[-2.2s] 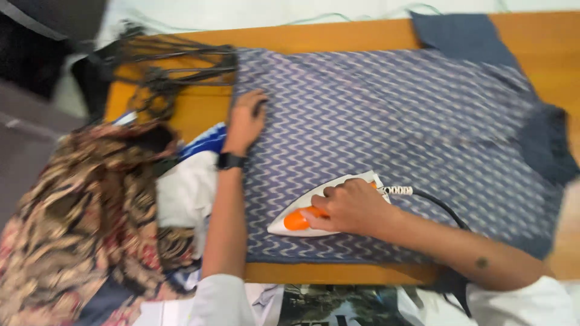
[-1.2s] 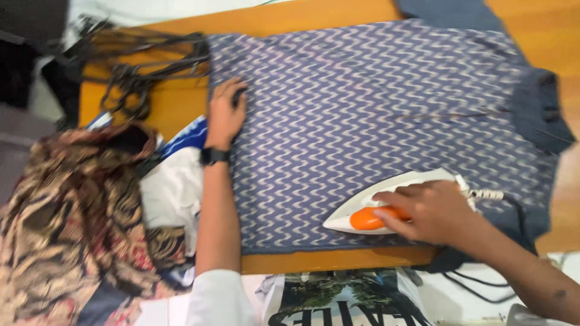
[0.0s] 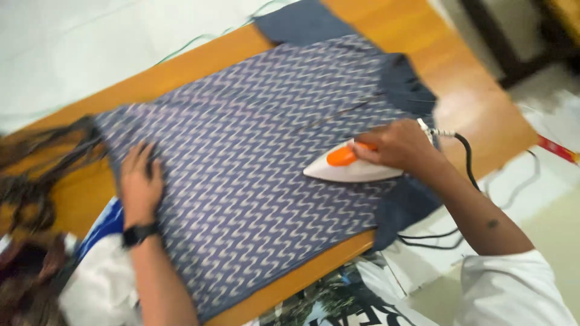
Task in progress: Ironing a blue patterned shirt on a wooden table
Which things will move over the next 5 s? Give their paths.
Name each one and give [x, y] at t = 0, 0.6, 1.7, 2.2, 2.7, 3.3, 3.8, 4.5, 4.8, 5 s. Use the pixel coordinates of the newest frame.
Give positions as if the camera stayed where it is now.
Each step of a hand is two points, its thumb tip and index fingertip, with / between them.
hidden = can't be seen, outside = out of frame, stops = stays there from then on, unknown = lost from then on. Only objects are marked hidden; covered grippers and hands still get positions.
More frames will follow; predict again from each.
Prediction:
white and orange clothes iron: [366, 156] [383, 153] [389, 131] [384, 148] [344, 155] [226, 218] [280, 186] [380, 143] [334, 167] [293, 190]
left hand: [157, 162]/[152, 145] [157, 165]/[153, 147] [160, 165]/[154, 148] [160, 165]/[154, 149] [161, 164]/[156, 150] [129, 164]/[135, 156] [152, 164]/[153, 150] [150, 167]/[150, 155] stops
right hand: [355, 148]/[365, 144] [373, 142]/[393, 134] [388, 106]/[402, 119] [381, 133]/[390, 133] [330, 141]/[345, 141] [209, 233]/[221, 208] [263, 197]/[276, 173] [366, 142]/[390, 135] [317, 176]/[334, 160] [274, 202]/[291, 182]

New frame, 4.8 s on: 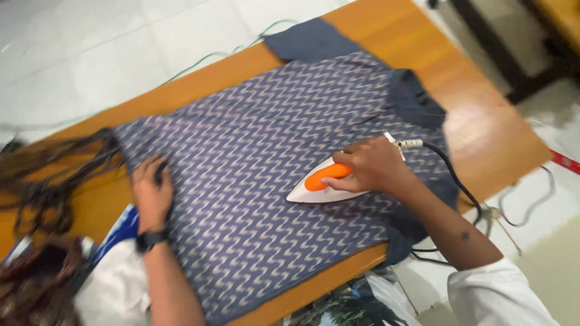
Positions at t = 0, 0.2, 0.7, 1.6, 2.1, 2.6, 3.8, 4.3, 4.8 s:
white and orange clothes iron: [344, 173] [303, 195] [223, 226] [378, 184] [388, 173] [333, 198] [372, 184] [374, 161] [236, 227]
left hand: [165, 169]/[165, 160] [163, 168]/[164, 160] [157, 169]/[158, 160] [164, 173]/[164, 161] [163, 172]/[162, 161] [162, 176]/[163, 169] [155, 169]/[158, 164] [157, 170]/[159, 166] [148, 180]/[149, 174]
right hand: [327, 182]/[344, 166] [285, 206]/[302, 187] [197, 241]/[219, 213] [364, 198]/[383, 182] [375, 183]/[401, 163] [318, 210]/[334, 189] [359, 200]/[376, 182] [361, 167]/[380, 152] [224, 251]/[230, 221]

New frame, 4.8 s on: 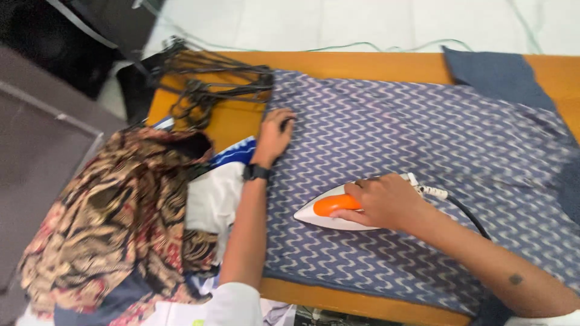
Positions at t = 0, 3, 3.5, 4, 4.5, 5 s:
white and orange clothes iron: [357, 204] [555, 228] [553, 227] [525, 219] [367, 209] [337, 203]
right hand: [338, 217]/[352, 195] [530, 218]/[575, 224] [529, 213]/[573, 221] [504, 208]/[542, 213] [349, 217]/[359, 196] [318, 212]/[331, 194]

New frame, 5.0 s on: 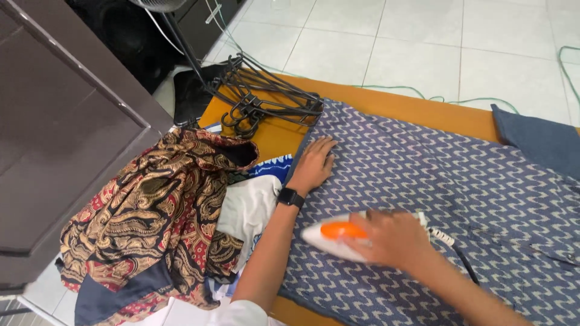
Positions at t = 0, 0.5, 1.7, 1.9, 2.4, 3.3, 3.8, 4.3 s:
white and orange clothes iron: [364, 235] [381, 209] [380, 271] [443, 301] [547, 318] [361, 245] [524, 289] [506, 276]
right hand: [344, 241]/[358, 225] [356, 201]/[379, 193] [360, 284]/[376, 264] [420, 312]/[440, 294] [533, 307]/[558, 313] [341, 237]/[360, 227] [502, 276]/[533, 269] [500, 256]/[520, 267]

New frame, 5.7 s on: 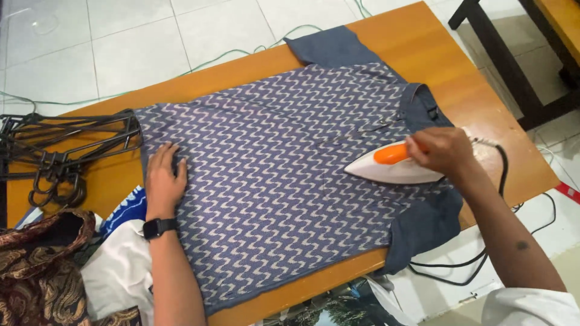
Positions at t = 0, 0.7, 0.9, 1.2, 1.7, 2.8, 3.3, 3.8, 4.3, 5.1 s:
white and orange clothes iron: [406, 159] [282, 198] [235, 212] [234, 217] [391, 173] [226, 222] [247, 275] [215, 208] [268, 209] [352, 172]
left hand: [182, 161]/[177, 146] [172, 169]/[170, 156] [172, 170]/[170, 156] [172, 171]/[170, 157] [169, 168]/[170, 156] [170, 173]/[169, 160] [168, 169]/[168, 156] [158, 163]/[161, 152] [168, 163]/[169, 151] [169, 165]/[169, 151]
right hand: [406, 139]/[422, 150] [268, 181]/[288, 189] [218, 202]/[233, 200] [218, 207]/[232, 204] [389, 151]/[403, 162] [210, 210]/[227, 213] [230, 278]/[243, 271] [195, 199]/[211, 196] [251, 209]/[268, 206] [344, 154]/[360, 163]

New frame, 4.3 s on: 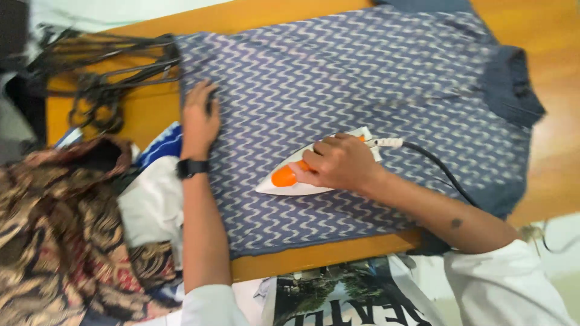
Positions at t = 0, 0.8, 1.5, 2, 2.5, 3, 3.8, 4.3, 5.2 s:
white and orange clothes iron: [319, 167] [418, 142] [292, 157] [426, 154] [440, 153] [310, 179] [360, 165] [479, 130] [262, 147]
left hand: [216, 101]/[218, 88] [216, 103]/[218, 88] [213, 103]/[214, 89] [218, 103]/[219, 89] [215, 101]/[217, 88] [210, 104]/[211, 89] [214, 103]/[216, 88] [213, 101]/[215, 87] [197, 97]/[202, 85]
right hand: [301, 163]/[319, 164] [414, 120]/[431, 133] [271, 149]/[288, 150] [417, 143]/[433, 149] [445, 136]/[454, 145] [295, 166]/[316, 176] [347, 155]/[364, 157] [494, 103]/[507, 124] [238, 128]/[265, 139]

